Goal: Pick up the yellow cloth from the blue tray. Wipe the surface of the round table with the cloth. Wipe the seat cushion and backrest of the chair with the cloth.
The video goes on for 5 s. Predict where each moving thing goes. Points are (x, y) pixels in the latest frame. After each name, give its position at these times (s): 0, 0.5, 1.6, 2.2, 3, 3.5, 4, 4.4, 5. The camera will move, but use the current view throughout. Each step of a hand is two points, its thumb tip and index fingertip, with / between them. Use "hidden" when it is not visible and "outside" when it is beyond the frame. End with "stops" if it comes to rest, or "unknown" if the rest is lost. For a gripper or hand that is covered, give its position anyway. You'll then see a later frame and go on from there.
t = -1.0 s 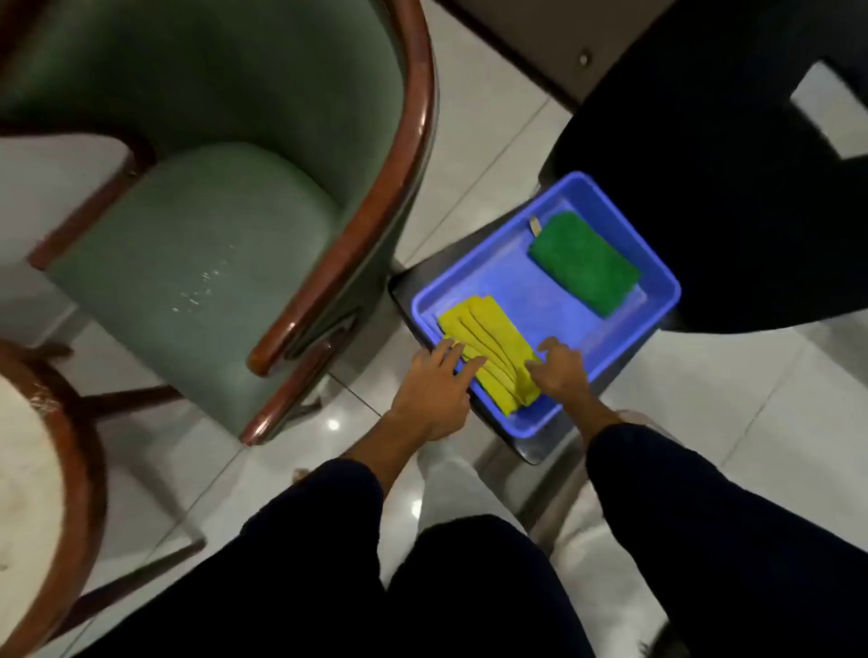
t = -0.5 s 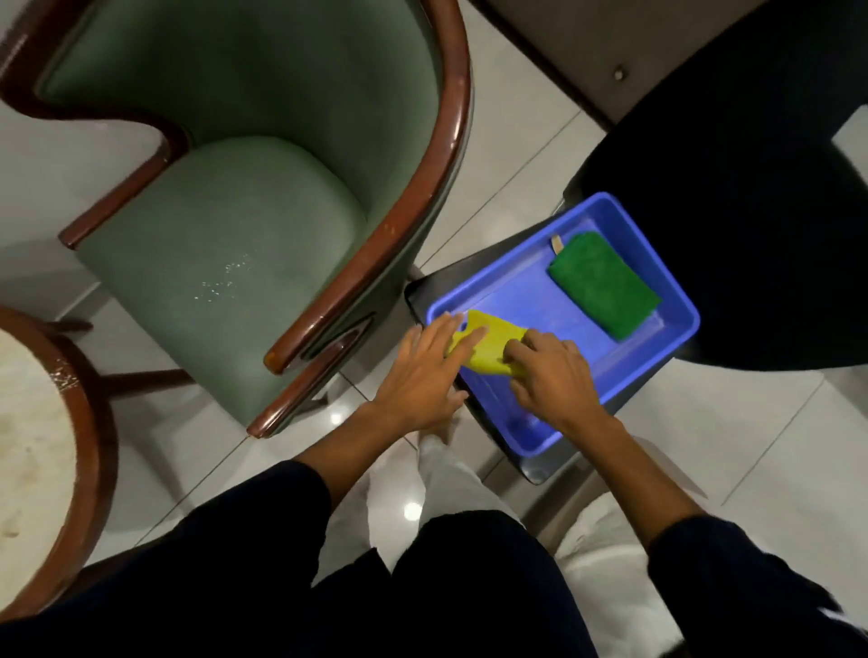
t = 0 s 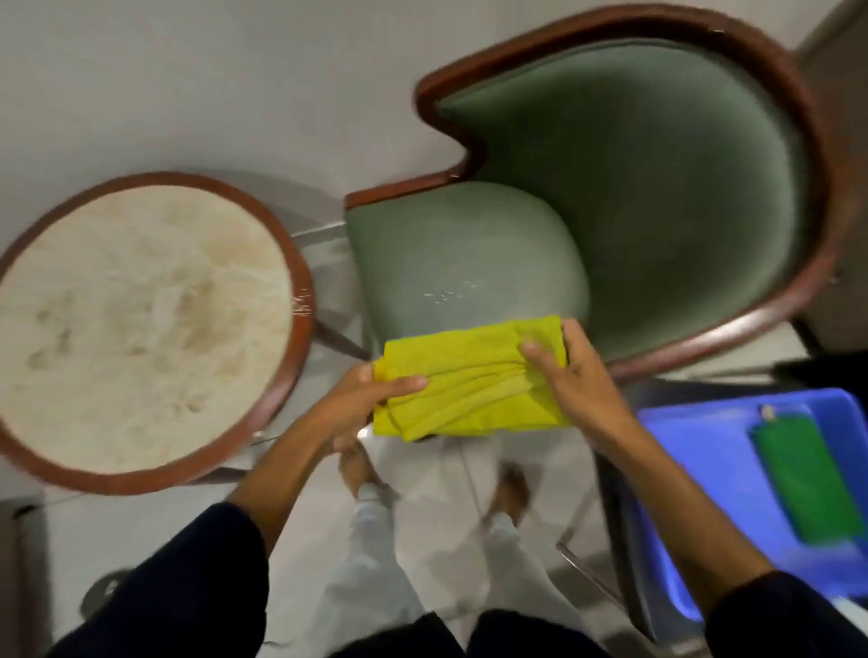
yellow cloth: (472, 379) (291, 350) (289, 246) (253, 357) (473, 305) (517, 320) (393, 322) (514, 312) (429, 299)
left hand: (422, 392)/(432, 370) (205, 333)/(185, 328) (189, 319)/(176, 302) (230, 358)/(208, 311) (397, 309)/(388, 298) (322, 295)/(298, 266) (323, 295)/(300, 265) (324, 295)/(301, 266) (391, 275)/(390, 264)
right hand: (523, 346)/(530, 343) (291, 332)/(332, 317) (257, 256)/(276, 228) (265, 397)/(293, 400) (471, 289)/(508, 278) (482, 307)/(515, 303) (378, 349)/(370, 329) (489, 306)/(517, 296) (451, 298)/(457, 275)

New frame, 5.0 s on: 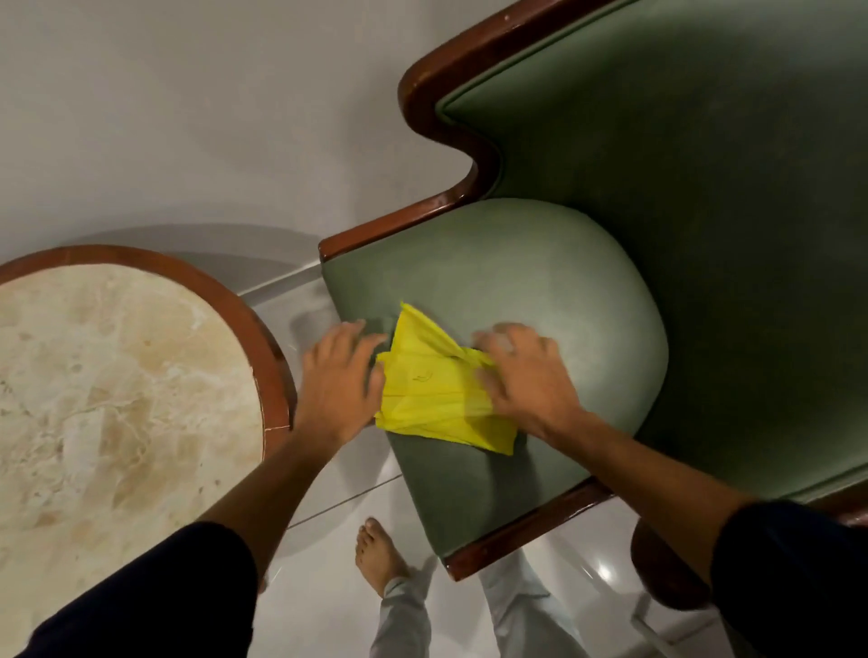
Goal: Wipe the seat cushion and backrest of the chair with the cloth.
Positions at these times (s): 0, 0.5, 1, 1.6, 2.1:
yellow cloth: (441, 388) (550, 360) outside outside (811, 117)
left hand: (381, 364)/(377, 341) (555, 363)/(533, 359) outside (591, 113)/outside (589, 121)/outside
right hand: (472, 379)/(474, 342) (585, 341)/(597, 319) outside outside (845, 158)/(814, 109)

